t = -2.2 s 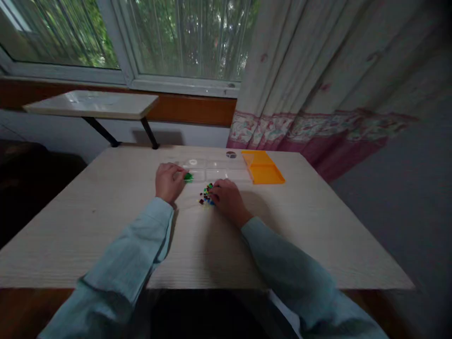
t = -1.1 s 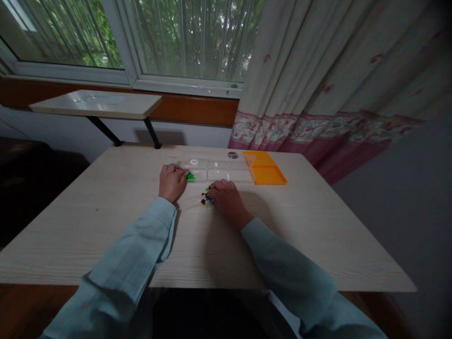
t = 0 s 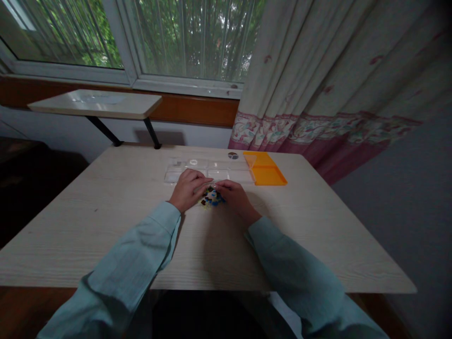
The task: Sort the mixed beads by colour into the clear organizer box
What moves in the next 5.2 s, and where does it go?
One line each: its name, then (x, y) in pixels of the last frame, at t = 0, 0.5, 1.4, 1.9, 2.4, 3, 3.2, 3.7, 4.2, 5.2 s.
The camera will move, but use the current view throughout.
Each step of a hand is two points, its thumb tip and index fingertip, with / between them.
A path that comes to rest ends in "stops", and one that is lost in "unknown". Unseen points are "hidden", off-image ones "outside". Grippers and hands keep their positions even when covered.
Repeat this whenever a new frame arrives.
small green bead: hidden hidden hidden hidden (215, 184) (214, 184) (204, 178) hidden hidden hidden
left hand: (208, 186)/(212, 180) (213, 189)/(214, 185) (188, 173)/(187, 173) (189, 174)/(190, 173) (202, 181)/(206, 175) (210, 187)/(211, 184) (202, 180)/(202, 179) (189, 172)/(189, 171) (188, 174)/(189, 170) (204, 182)/(206, 175)
right hand: (215, 186)/(214, 189) (215, 186)/(213, 192) (216, 188)/(215, 188) (215, 187)/(215, 189) (216, 184)/(216, 186) (217, 184)/(214, 186) (224, 182)/(223, 184) (221, 189)/(221, 190) (220, 188)/(219, 189) (218, 185)/(220, 190)

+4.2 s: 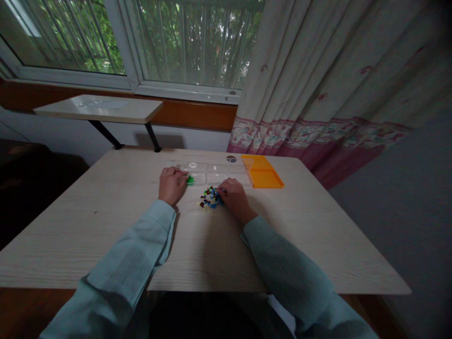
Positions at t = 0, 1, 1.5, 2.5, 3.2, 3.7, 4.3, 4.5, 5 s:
small green bead: hidden hidden hidden hidden hidden (216, 189) (212, 185) (212, 185) (202, 175)
left hand: (188, 177)/(188, 173) (203, 184)/(205, 178) (211, 191)/(211, 188) (192, 175)/(191, 175) (190, 177)/(191, 173) (194, 179)/(197, 174) (211, 190)/(211, 185) (210, 190)/(211, 185) (201, 182)/(204, 178)

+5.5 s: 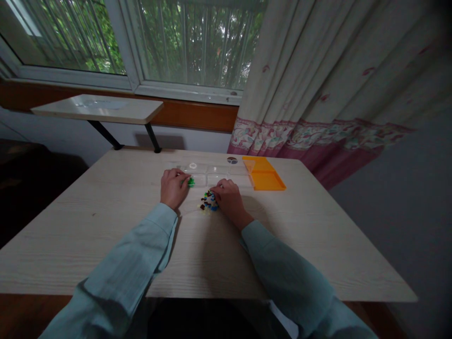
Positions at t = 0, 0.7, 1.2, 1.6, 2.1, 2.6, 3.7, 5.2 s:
small green bead: hidden hidden hidden (214, 185) (211, 187) (204, 182) hidden hidden
left hand: (189, 179)/(191, 176) (189, 179)/(193, 175) (191, 180)/(195, 176) (203, 187)/(207, 183) (209, 191)/(210, 187) (202, 185)/(204, 181) (190, 179)/(192, 177) (210, 191)/(210, 184)
right hand: (214, 192)/(212, 192) (216, 191)/(214, 191) (213, 190)/(213, 191) (217, 184)/(215, 188) (212, 187)/(211, 189) (215, 186)/(213, 189) (224, 191)/(224, 192) (211, 188)/(210, 192)

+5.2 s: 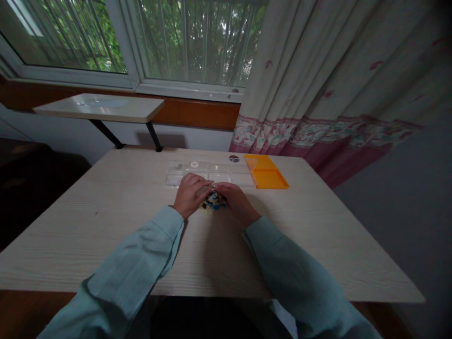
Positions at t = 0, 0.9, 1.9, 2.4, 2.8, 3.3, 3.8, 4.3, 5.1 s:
left hand: (213, 190)/(213, 183) (197, 178)/(197, 177) (194, 177)/(196, 176) (209, 187)/(212, 184) (212, 188)/(211, 183) (209, 186)/(210, 183) (206, 184)/(207, 182) (193, 176)/(192, 176) (191, 177)/(192, 177)

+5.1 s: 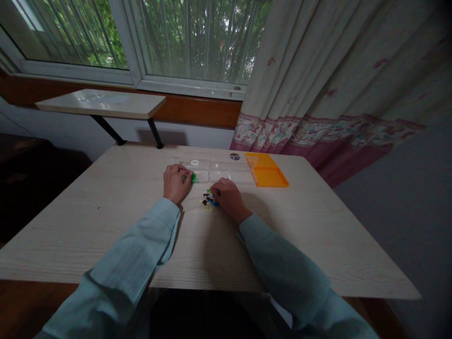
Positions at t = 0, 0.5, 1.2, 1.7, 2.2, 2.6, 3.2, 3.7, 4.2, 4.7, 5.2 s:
small green bead: hidden hidden hidden hidden hidden hidden hidden (212, 180) (212, 179) (200, 173) hidden
left hand: (192, 174)/(192, 174) (192, 175)/(192, 175) (211, 183)/(211, 177) (207, 181)/(211, 177) (199, 176)/(198, 174) (192, 174)/(191, 173) (193, 174)/(194, 171) (208, 184)/(212, 179) (209, 183)/(210, 180) (199, 175)/(200, 173) (191, 174)/(193, 171)
right hand: (213, 190)/(212, 192) (214, 187)/(212, 188) (213, 180)/(212, 184) (213, 180)/(212, 185) (214, 184)/(210, 185) (212, 192)/(208, 189) (212, 192)/(211, 192) (212, 181)/(211, 183) (214, 180)/(212, 182) (224, 177)/(219, 177) (233, 184)/(231, 185)

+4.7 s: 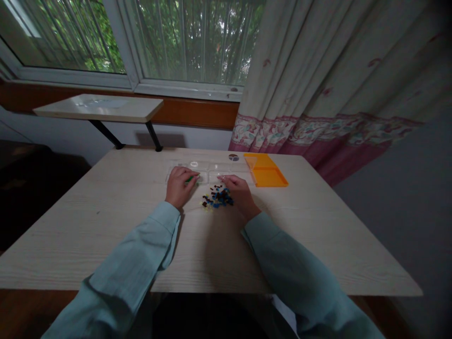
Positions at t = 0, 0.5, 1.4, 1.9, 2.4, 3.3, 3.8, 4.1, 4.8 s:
left hand: (198, 177)/(199, 174) (190, 175)/(192, 173) (191, 176)/(192, 175) (194, 176)/(196, 174) (213, 189)/(216, 181) (195, 176)/(193, 177) (190, 176)/(191, 175) (199, 183)/(203, 177) (210, 204)/(214, 189)
right hand: (223, 178)/(218, 178) (233, 185)/(231, 186) (229, 191)/(230, 190) (229, 190)/(229, 192) (219, 187)/(218, 190) (234, 180)/(231, 181) (233, 188)/(226, 184) (228, 190)/(220, 186) (230, 190)/(218, 186)

